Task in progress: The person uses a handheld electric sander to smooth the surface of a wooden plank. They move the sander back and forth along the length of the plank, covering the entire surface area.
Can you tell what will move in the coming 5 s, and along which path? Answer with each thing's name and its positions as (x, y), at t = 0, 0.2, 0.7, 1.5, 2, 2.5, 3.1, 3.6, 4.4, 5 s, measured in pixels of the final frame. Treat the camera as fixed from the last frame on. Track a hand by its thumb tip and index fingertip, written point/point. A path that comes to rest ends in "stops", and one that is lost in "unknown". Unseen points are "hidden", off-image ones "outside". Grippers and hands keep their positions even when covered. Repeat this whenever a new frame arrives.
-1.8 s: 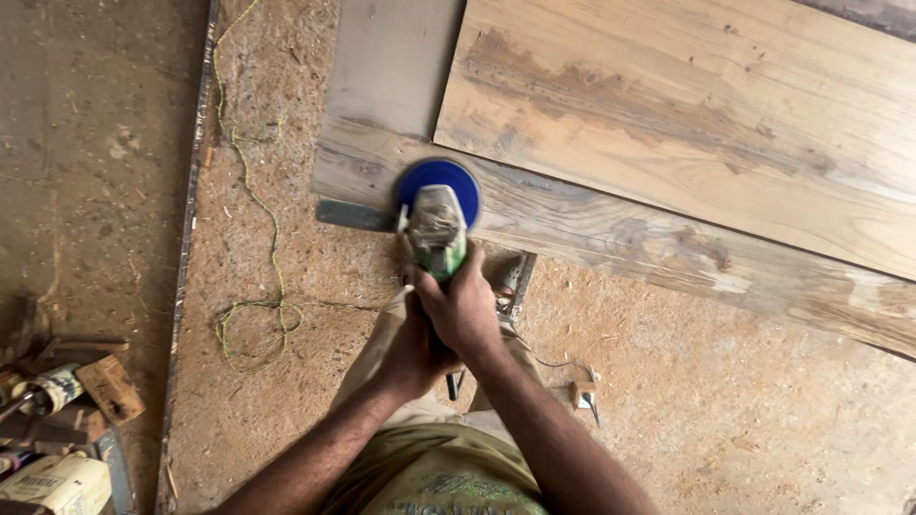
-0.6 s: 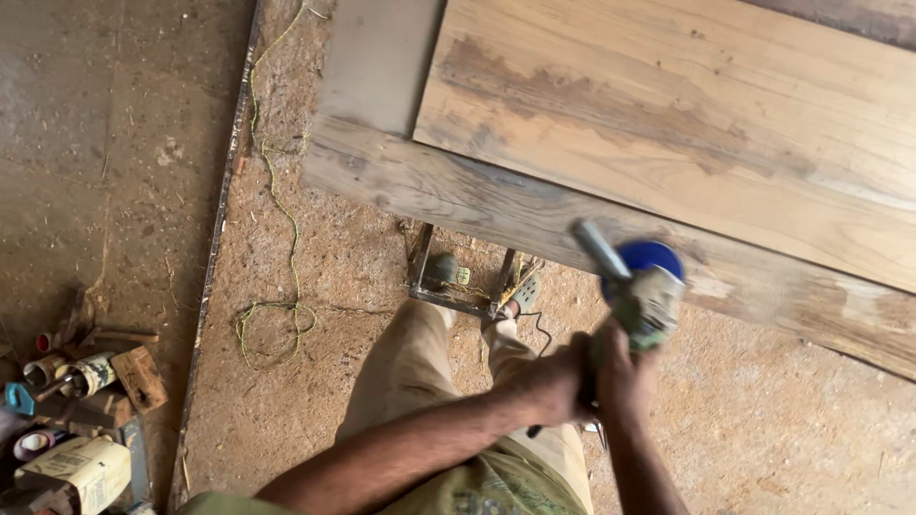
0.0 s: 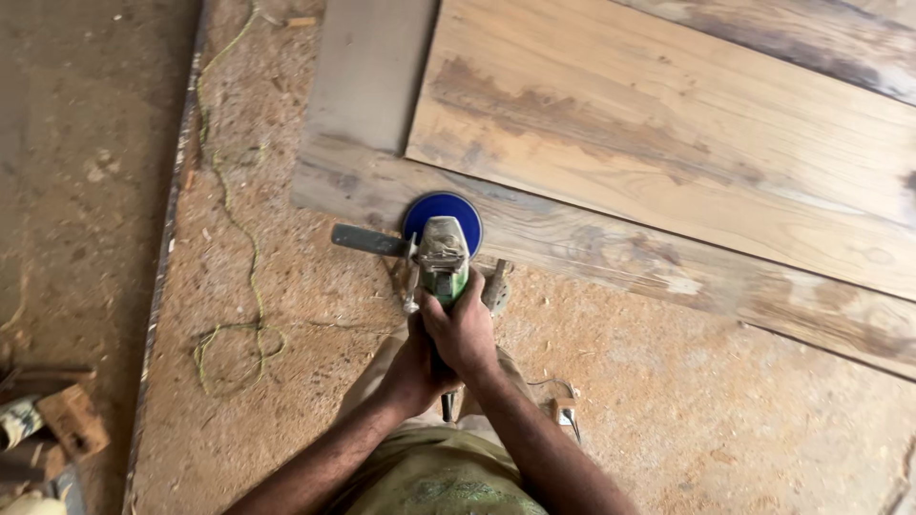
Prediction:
green electric sander with blue disc: (444, 252) (543, 270) (652, 296) (549, 255) (494, 237) (591, 272) (488, 242) (596, 267) (560, 268) (580, 279)
left hand: (475, 365)/(439, 302) (537, 375)/(533, 333) (612, 405)/(594, 360) (551, 370)/(520, 310) (515, 355)/(479, 295) (559, 382)/(538, 331) (513, 361)/(472, 294) (601, 382)/(578, 323) (580, 360)/(565, 323) (606, 392)/(560, 335)
right hand: (429, 295)/(475, 269) (521, 304)/(552, 294) (625, 321)/(627, 318) (528, 292)/(562, 281) (474, 277)/(512, 263) (564, 300)/(592, 293) (465, 283)/(512, 262) (575, 305)/(605, 292) (542, 309)/(582, 285) (560, 320)/(590, 300)

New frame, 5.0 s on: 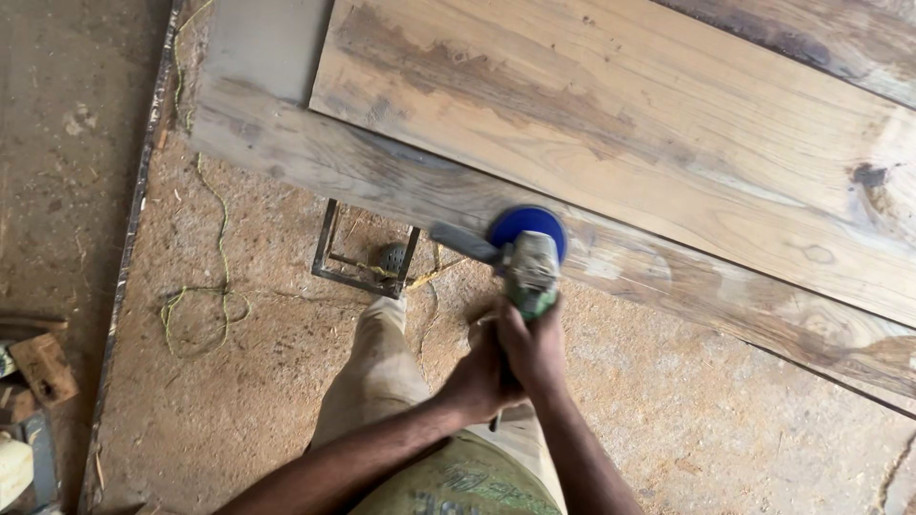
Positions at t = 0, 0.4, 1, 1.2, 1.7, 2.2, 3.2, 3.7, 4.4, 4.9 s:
green electric sander with blue disc: (531, 269) (604, 301) (443, 248) (449, 246) (570, 293) (660, 326) (572, 298) (634, 317) (557, 272) (579, 281)
left hand: (543, 384)/(507, 325) (582, 399)/(560, 374) (475, 368)/(432, 306) (476, 360)/(440, 305) (564, 407)/(545, 347) (600, 421)/(581, 382) (557, 412)/(539, 364) (555, 382)/(559, 381) (556, 389)/(548, 334) (562, 395)/(542, 341)
right hand: (505, 308)/(542, 293) (579, 336)/(602, 328) (421, 290)/(474, 265) (425, 286)/(474, 266) (541, 324)/(575, 313) (632, 342)/(648, 330) (544, 334)/(581, 320) (606, 341)/(624, 334) (533, 307)/(567, 295) (553, 316)/(590, 306)

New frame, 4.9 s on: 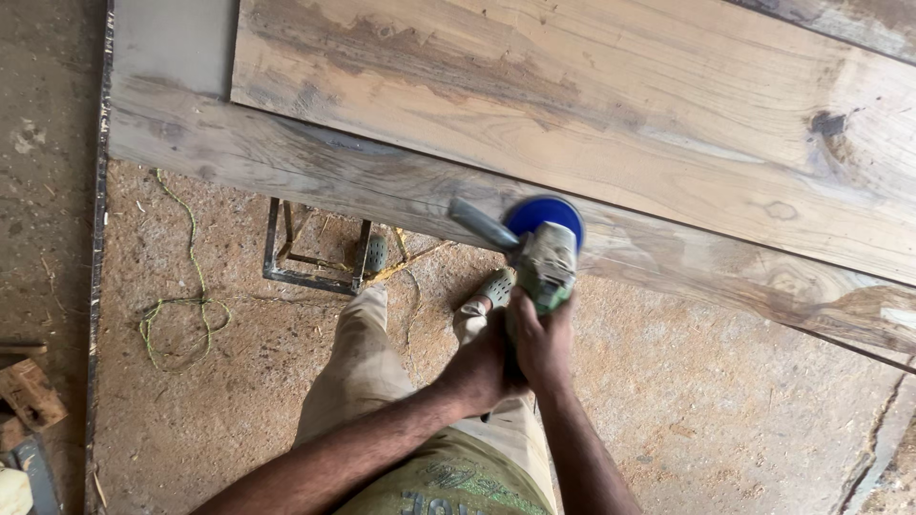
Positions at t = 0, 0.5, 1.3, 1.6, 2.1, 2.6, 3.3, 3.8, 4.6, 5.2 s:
green electric sander with blue disc: (548, 262) (510, 251) (458, 228) (465, 233) (592, 274) (647, 294) (377, 210) (574, 264) (737, 323) (425, 240)
left hand: (535, 377)/(515, 325) (522, 369)/(489, 298) (480, 346)/(445, 287) (487, 352)/(455, 286) (558, 367)/(557, 351) (600, 397)/(578, 347) (412, 327)/(382, 268) (560, 377)/(556, 326) (688, 423)/(663, 364) (459, 355)/(428, 291)
right hand: (523, 299)/(562, 287) (485, 286)/(524, 269) (435, 268)/(481, 250) (441, 271)/(484, 256) (568, 305)/(603, 295) (622, 312)/(641, 299) (353, 253)/(405, 226) (547, 295)/(581, 283) (709, 337)/(728, 326) (403, 285)/(459, 252)

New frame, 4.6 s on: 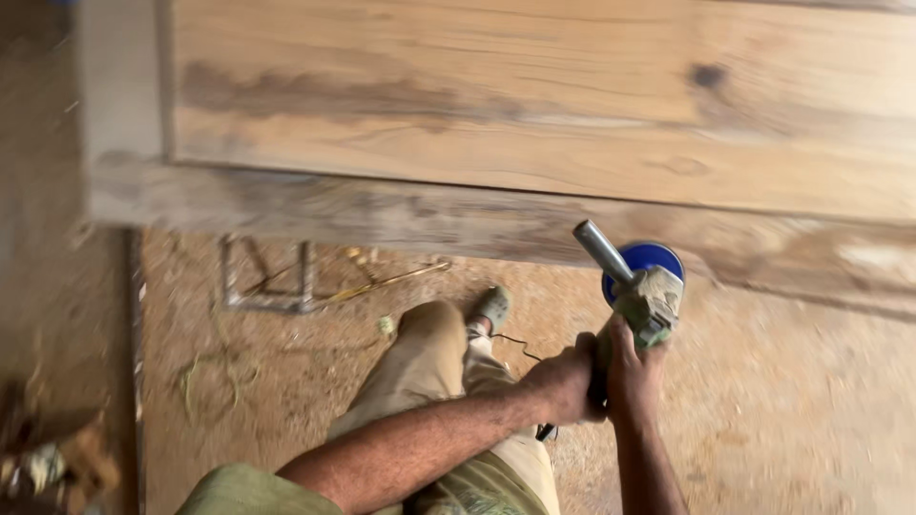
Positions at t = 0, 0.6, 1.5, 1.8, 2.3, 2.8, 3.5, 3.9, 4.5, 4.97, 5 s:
green electric sander with blue disc: (648, 303) (332, 269) (522, 296) (521, 300) (241, 262) (330, 260) (443, 270) (372, 257) (216, 231) (330, 245) (334, 245)
left hand: (606, 413)/(583, 356) (377, 372)/(344, 316) (498, 417)/(488, 360) (492, 419)/(482, 367) (281, 337)/(274, 293) (363, 363)/(328, 317) (436, 390)/(421, 342) (389, 367)/(378, 331) (272, 315)/(246, 278) (336, 350)/(322, 308) (338, 351)/(325, 311)
right hand: (620, 322)/(649, 307) (308, 313)/(367, 275) (500, 331)/(516, 325) (493, 326)/(523, 312) (232, 305)/(287, 263) (306, 302)/(361, 268) (414, 303)/(459, 283) (354, 294)/(402, 267) (194, 268)/(254, 234) (310, 285)/(366, 257) (316, 285)/(371, 258)

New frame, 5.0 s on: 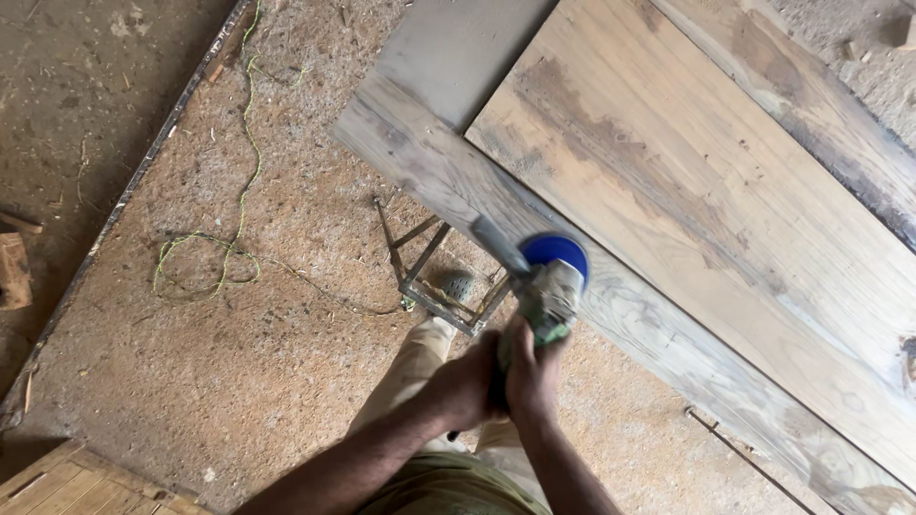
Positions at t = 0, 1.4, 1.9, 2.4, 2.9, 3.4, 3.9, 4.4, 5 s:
green electric sander with blue disc: (551, 296) (480, 242) (472, 162) (457, 181) (460, 177) (440, 181) (474, 217) (464, 202) (511, 272)
left hand: (521, 407)/(501, 348) (500, 356)/(461, 301) (497, 287)/(458, 243) (494, 303)/(445, 251) (490, 301)/(448, 249) (484, 302)/(448, 242) (499, 335)/(468, 274) (502, 321)/(460, 261) (514, 394)/(477, 325)
right hand: (523, 328)/(561, 319) (455, 279)/(500, 257) (453, 200)/(498, 186) (437, 224)/(483, 203) (439, 217)/(487, 199) (417, 219)/(467, 197) (452, 256)/(496, 233) (444, 243)/(489, 223) (484, 310)/(529, 289)

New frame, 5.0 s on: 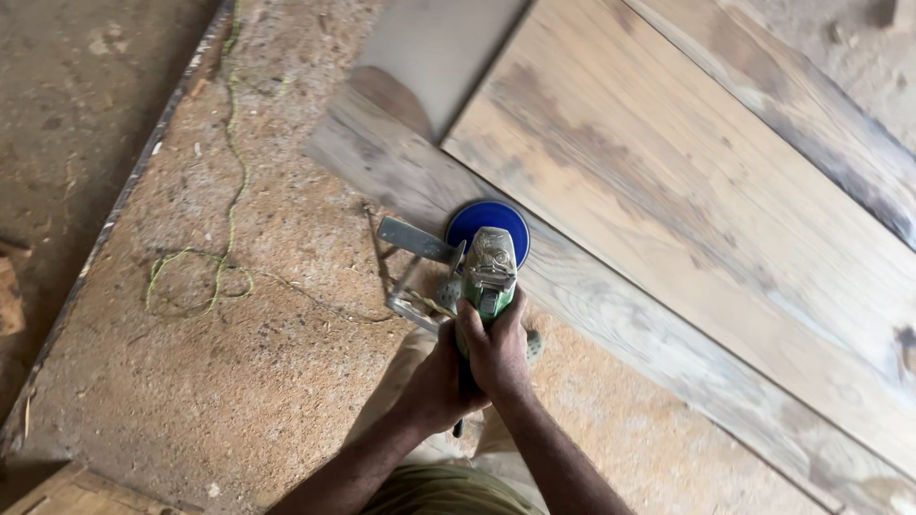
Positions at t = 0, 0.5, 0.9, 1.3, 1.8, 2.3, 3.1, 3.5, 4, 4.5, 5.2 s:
green electric sander with blue disc: (490, 266) (556, 323) (587, 341) (616, 352) (666, 376) (682, 397) (565, 310) (640, 357) (697, 402) (526, 296) (662, 385)
left hand: (502, 387)/(461, 322) (550, 443)/(519, 371) (572, 455)/(561, 390) (591, 460)/(597, 417) (642, 480)/(635, 421) (638, 497)/(615, 435) (549, 427)/(532, 362) (608, 465)/(594, 402) (655, 498)/(633, 436) (527, 405)/(533, 352) (617, 457)/(629, 435)
right hand: (465, 307)/(509, 281) (529, 359)/(566, 339) (563, 375)/(593, 359) (597, 383)/(623, 368) (642, 404)/(664, 395) (659, 416)/(677, 406) (543, 346)/(575, 334) (618, 384)/(643, 377) (672, 418)/(691, 416) (513, 337)/(550, 314) (642, 414)/(663, 404)

